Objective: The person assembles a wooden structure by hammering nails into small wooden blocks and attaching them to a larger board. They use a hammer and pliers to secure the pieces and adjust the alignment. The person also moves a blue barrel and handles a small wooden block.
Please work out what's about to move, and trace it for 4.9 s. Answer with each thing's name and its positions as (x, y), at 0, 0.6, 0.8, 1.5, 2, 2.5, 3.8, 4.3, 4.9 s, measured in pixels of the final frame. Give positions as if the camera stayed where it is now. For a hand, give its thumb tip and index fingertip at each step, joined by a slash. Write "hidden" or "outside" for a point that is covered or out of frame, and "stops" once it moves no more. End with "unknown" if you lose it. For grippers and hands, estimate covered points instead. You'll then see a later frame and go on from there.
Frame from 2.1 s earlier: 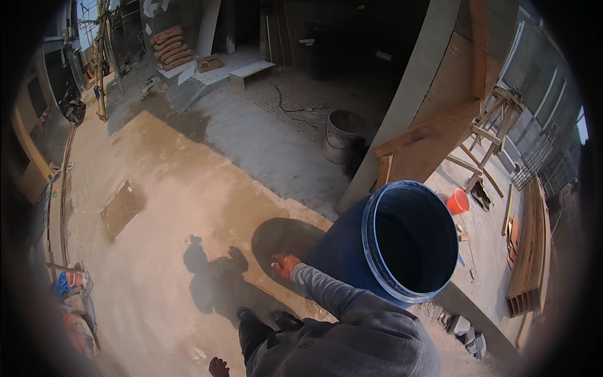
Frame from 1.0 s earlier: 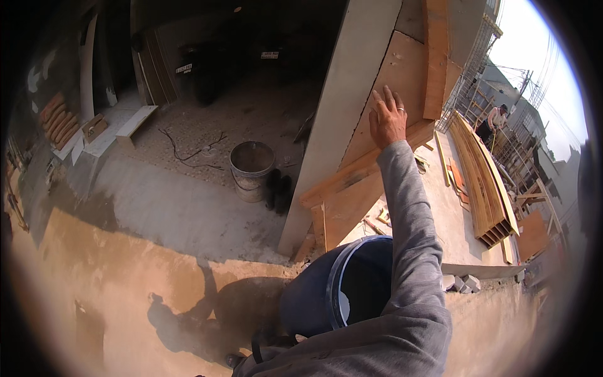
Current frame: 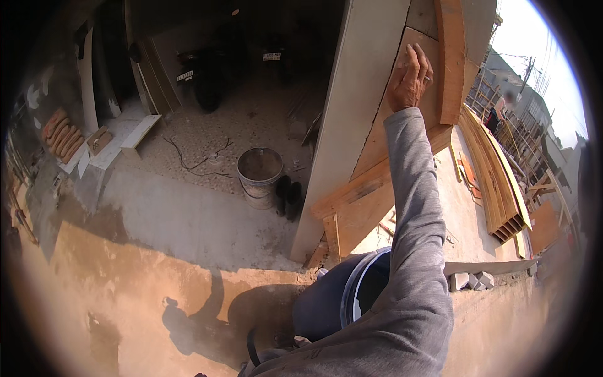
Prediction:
left hand: (212, 362)/(212, 363) (206, 367)/(206, 368) (210, 374)/(211, 374) (183, 355)/(183, 356) (206, 360)/(205, 360) (225, 367)/(225, 367) (271, 361)/(270, 358) (355, 374)/(348, 373) (421, 314)/(415, 312)
right hand: (400, 63)/(407, 46) (394, 79)/(402, 58) (379, 137)/(384, 113) (362, 357)/(380, 343) (357, 358)/(377, 340) (357, 361)/(379, 343) outside/(395, 376) (429, 366)/(432, 356) (450, 356)/(450, 354)

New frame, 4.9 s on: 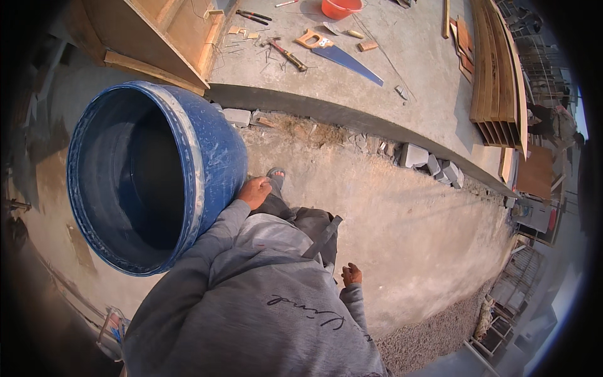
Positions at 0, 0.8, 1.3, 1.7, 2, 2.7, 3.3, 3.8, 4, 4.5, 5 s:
small wooden block: (367, 45) (367, 45) (367, 47) (328, 123) (306, 215) (322, 244) (324, 278) (226, 299) (194, 291) (120, 299) (75, 267)
claw hammer with red and yellow handle: (287, 55) (287, 55) (287, 55) (287, 55) (287, 55) (283, 49) (328, 118) (177, 277) (146, 293) (98, 298) (60, 253)
long steel nail: hidden (264, 68) (264, 68) (264, 68) (264, 68) (297, 52) hidden hidden hidden hidden (76, 254)
left hand: (270, 187)/(269, 181) (282, 271)/(280, 270) (310, 255)/(306, 255) (339, 133)/(322, 129) (315, 216)/(302, 220) (332, 240)/(324, 245) (323, 275)/(319, 276) (223, 299)/(222, 293) (185, 294)/(185, 284) (116, 291)/(116, 287) (78, 255)/(78, 255)
right hand: (342, 267)/(347, 263) (370, 88)/(369, 78) (368, 53)/(364, 43) (335, 127)/(325, 116) (276, 75)/(271, 73) (295, 62)/(294, 54) (335, 137)/(335, 133) (201, 282)/(196, 274) (175, 306)/(169, 302) (115, 297)/(109, 291) (76, 265)/(70, 255)

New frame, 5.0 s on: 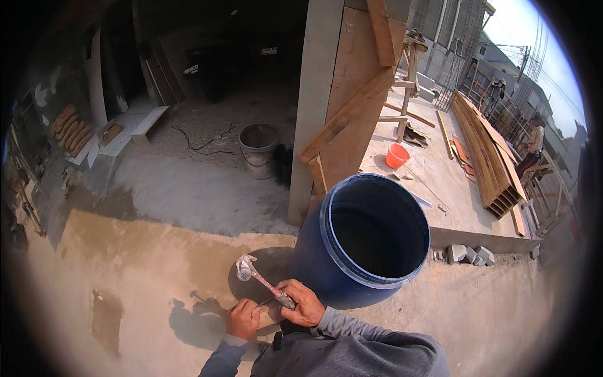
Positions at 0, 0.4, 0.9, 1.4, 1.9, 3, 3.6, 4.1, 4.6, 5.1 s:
small wooden block: (269, 314) (277, 218) (333, 120) (359, 67) (357, 114) (407, 193) stops
claw hammer with red and yellow handle: (268, 286) (300, 206) (387, 171) (381, 165) (364, 243) outside (437, 341) (471, 304) (444, 230) (445, 206)
long steel nail: (263, 303) (269, 200) (307, 86) (349, 44) (340, 87) (436, 354) (467, 295) (451, 263) (435, 236) hidden
left hand: (257, 308)/(256, 308) (260, 207)/(260, 207) (304, 98)/(309, 104) (345, 53)/(345, 57) (337, 96)/(340, 99) (443, 348)/(442, 349) (470, 289)/(468, 291) (391, 296)/(387, 298) (436, 238)/(437, 240) (426, 256)/(428, 256)
right hand: (281, 308)/(279, 294) (292, 224)/(301, 208) (350, 136)/(356, 141) (344, 140)/(350, 141) (339, 206)/(344, 210) outside outside (477, 300)/(475, 301) (460, 222)/(459, 221) (482, 277)/(481, 279)

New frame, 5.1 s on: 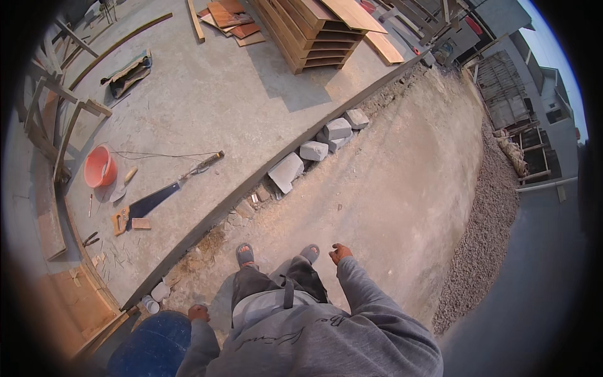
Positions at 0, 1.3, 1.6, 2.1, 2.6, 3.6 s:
left hand: (204, 307)/(205, 310) (405, 128)/(402, 130) (424, 127)/(422, 127) (415, 129)/(412, 131) (455, 127)/(452, 127) (399, 199)/(398, 201)
right hand: (330, 253)/(334, 247) (432, 215)/(431, 214) (444, 183)/(442, 182) (476, 128)/(475, 126) (460, 144)/(457, 143) (446, 119)/(443, 120)

